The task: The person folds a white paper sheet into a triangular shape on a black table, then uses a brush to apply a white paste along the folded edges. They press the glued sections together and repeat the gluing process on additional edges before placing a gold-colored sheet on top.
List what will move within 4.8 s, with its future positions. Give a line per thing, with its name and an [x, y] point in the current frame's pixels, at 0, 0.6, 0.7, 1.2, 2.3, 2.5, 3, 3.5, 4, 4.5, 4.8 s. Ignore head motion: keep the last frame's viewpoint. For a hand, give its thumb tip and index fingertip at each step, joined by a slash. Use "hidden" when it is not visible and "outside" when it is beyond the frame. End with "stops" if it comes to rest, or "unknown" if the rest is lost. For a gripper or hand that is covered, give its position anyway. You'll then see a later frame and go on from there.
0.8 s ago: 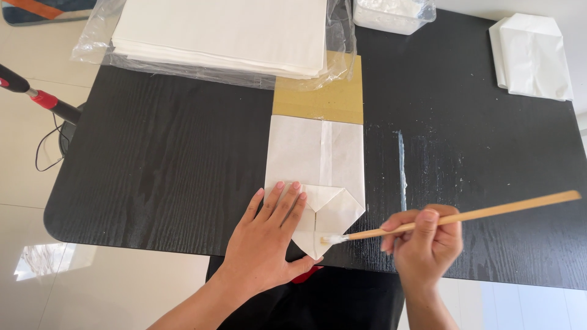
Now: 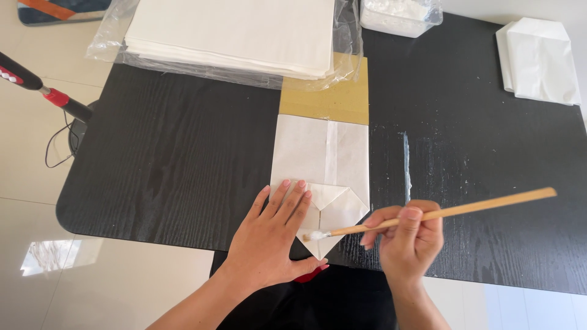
wooden glue brush: [429, 215] [423, 214] [437, 218] [435, 219] [455, 229] [445, 233] [459, 244] [458, 254] [503, 221] [490, 13] [458, 15]
folded white paper bag: [321, 179] [321, 179] [321, 179] [321, 179] [321, 179] [321, 179] [321, 179] [321, 179] [319, 186] [319, 190] [320, 185]
left hand: [325, 261]/[308, 192] [327, 262]/[308, 191] [326, 262]/[308, 192] [326, 262]/[308, 192] [324, 270]/[309, 192] [324, 270]/[309, 192] [323, 269]/[308, 192] [324, 269]/[308, 193] [315, 269]/[307, 200] [314, 253]/[307, 202] [326, 244]/[309, 194]
right hand: [413, 208]/[402, 218] [413, 209]/[400, 217] [421, 211]/[408, 222] [420, 212]/[407, 221] [432, 222]/[420, 233] [427, 226]/[414, 238] [435, 235]/[423, 244] [434, 244]/[421, 253] [562, 237]/[532, 221] [480, 5]/[475, 4] [447, 14]/[447, 9]

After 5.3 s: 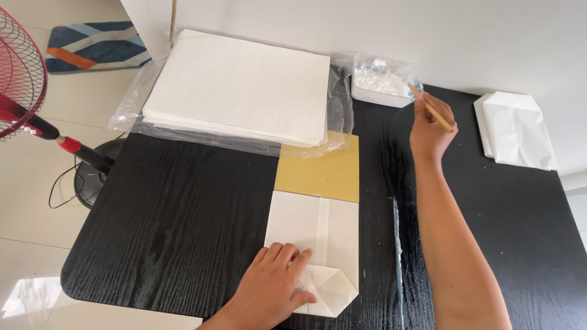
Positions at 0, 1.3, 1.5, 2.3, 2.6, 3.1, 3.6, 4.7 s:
wooden glue brush: [427, 105] [417, 117] stops
folded white paper bag: [313, 253] [300, 277] [296, 291] outside outside [254, 323] [257, 316] [157, 299]
gold cardboard folding template: [317, 170] [315, 187] [313, 196] [298, 283] [299, 276] [309, 266] [344, 278] [336, 251]
left hand: [316, 298]/[309, 252] outside/[309, 312] outside/[304, 327] outside outside outside [250, 328]/outside outside
right hand: [420, 101]/[422, 95] [342, 193]/[358, 164] [325, 186]/[349, 163] outside/[320, 308] [306, 253]/[327, 214] [339, 228]/[374, 231] [404, 261]/[426, 287] [338, 191]/[360, 194]

